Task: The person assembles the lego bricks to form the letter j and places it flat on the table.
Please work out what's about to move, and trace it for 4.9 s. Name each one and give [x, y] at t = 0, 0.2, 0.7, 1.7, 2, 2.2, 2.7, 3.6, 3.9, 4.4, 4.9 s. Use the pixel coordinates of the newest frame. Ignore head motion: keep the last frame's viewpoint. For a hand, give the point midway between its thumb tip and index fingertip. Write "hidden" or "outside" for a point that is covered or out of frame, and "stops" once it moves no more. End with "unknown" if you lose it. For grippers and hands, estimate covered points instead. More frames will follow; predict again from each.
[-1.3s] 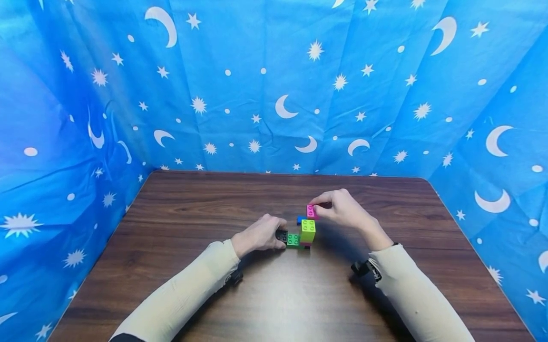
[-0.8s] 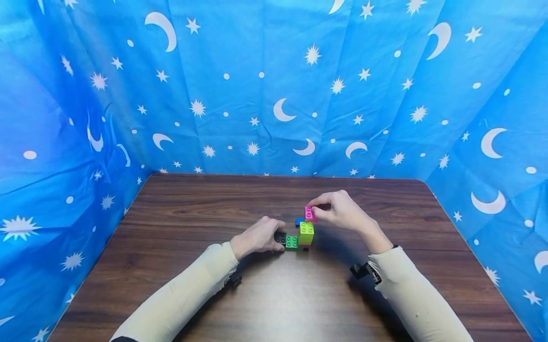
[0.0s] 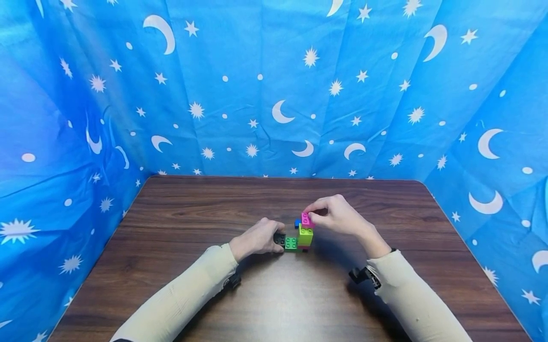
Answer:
right hand: [310, 215] [310, 216] [309, 218] [308, 220] [308, 221] [308, 221] [308, 222] [309, 219] [311, 220] [310, 229] [310, 227]

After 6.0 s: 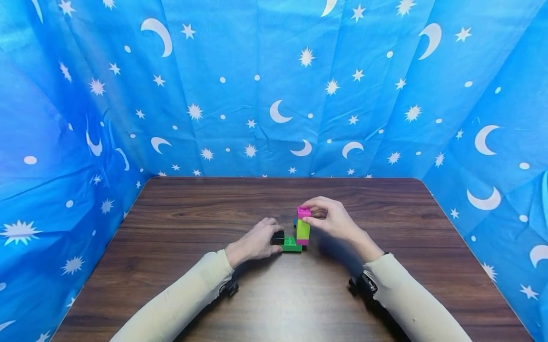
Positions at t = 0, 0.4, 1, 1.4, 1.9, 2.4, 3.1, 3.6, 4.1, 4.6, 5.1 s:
small pink lego brick: [304, 213] [304, 212] [302, 215] [302, 221] [302, 225] [301, 230] [301, 235] stops
lime, green, black and pink lego assembly: [298, 238] [298, 240] [297, 245] [298, 250] [298, 254] [298, 258] [298, 262] stops
left hand: [287, 238] [287, 240] [287, 247] [288, 254] [288, 259] [287, 266] [285, 272] stops
right hand: [306, 213] [305, 212] [305, 216] [304, 220] [304, 225] [303, 229] [302, 235] [304, 236] [303, 237] [305, 228] [307, 217]

